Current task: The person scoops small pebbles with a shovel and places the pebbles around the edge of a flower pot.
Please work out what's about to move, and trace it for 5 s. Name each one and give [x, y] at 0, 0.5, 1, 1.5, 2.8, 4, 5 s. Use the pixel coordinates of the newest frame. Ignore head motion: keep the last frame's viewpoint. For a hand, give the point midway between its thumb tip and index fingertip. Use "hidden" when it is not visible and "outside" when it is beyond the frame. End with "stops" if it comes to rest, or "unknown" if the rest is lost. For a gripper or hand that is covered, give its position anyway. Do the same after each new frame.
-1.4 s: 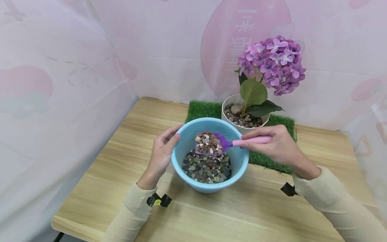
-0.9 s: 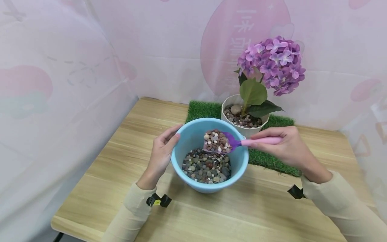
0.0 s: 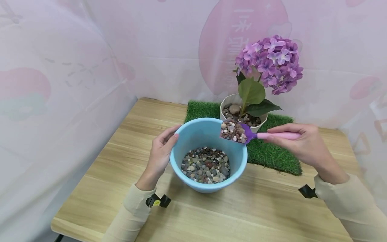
purple shovel with pink handle: [255, 136] [262, 130] [263, 122] [258, 122] [255, 123] [256, 121] [261, 118]
right hand: [264, 137] [270, 130] [268, 123] [261, 123] [257, 125] [257, 126] [261, 124]

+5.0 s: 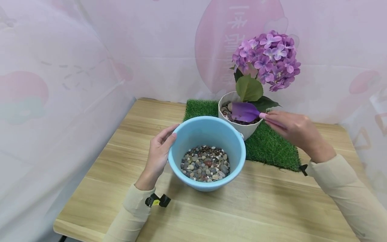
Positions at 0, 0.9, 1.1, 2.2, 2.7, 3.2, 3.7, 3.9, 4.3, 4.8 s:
purple shovel with pink handle: [259, 115] [261, 114] [263, 112] [240, 133] [232, 138] [227, 141] [228, 149] [228, 151] [228, 157] [218, 151]
right hand: [259, 121] [261, 121] [264, 120] [242, 138] [231, 144] [227, 145] [225, 145] [217, 147] stops

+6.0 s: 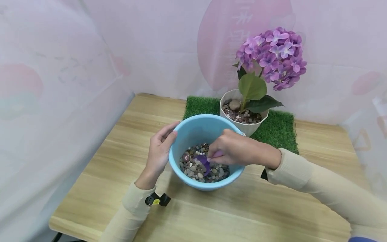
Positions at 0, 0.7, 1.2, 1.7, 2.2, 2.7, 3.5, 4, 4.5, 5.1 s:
purple shovel with pink handle: [209, 159] [210, 159] [210, 157] [211, 154] [210, 153] [211, 151] [213, 148] [219, 146] [225, 145] [232, 143]
right hand: [205, 160] [206, 159] [208, 157] [209, 155] [211, 152] [213, 150] [219, 146] [225, 146] [232, 144] [238, 143]

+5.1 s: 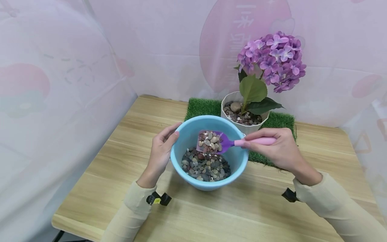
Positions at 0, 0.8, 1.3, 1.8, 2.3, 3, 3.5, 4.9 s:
purple shovel with pink handle: [233, 143] [243, 142] [254, 139] [269, 134] [278, 134] [286, 132] [287, 128] [281, 113]
right hand: [239, 144] [250, 143] [262, 139] [279, 135] [286, 134] [293, 133] [292, 128] [280, 111]

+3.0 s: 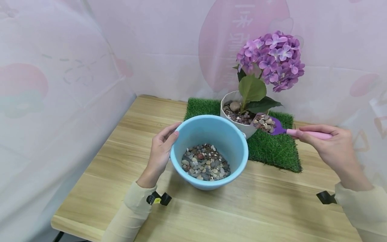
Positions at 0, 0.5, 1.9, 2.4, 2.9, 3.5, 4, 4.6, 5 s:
purple shovel with pink handle: [285, 131] [286, 127] [280, 112] [278, 109] [275, 106] [277, 107] [291, 109] [311, 115] [309, 115]
right hand: [292, 131] [291, 127] [279, 111] [276, 109] [273, 108] [273, 111] [288, 113] [310, 119] [312, 117]

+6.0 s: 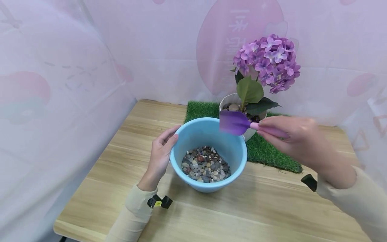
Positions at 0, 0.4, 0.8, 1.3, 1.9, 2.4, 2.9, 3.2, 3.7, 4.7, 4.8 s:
purple shovel with pink handle: [250, 125] [233, 134] [224, 143] [217, 152] [209, 156] [211, 155] [207, 154] [206, 159] [207, 161] [211, 151] [212, 151]
right hand: [252, 131] [231, 138] [221, 147] [214, 154] [202, 154] [205, 154] [201, 153] [200, 158] [200, 160] [211, 149] [212, 148]

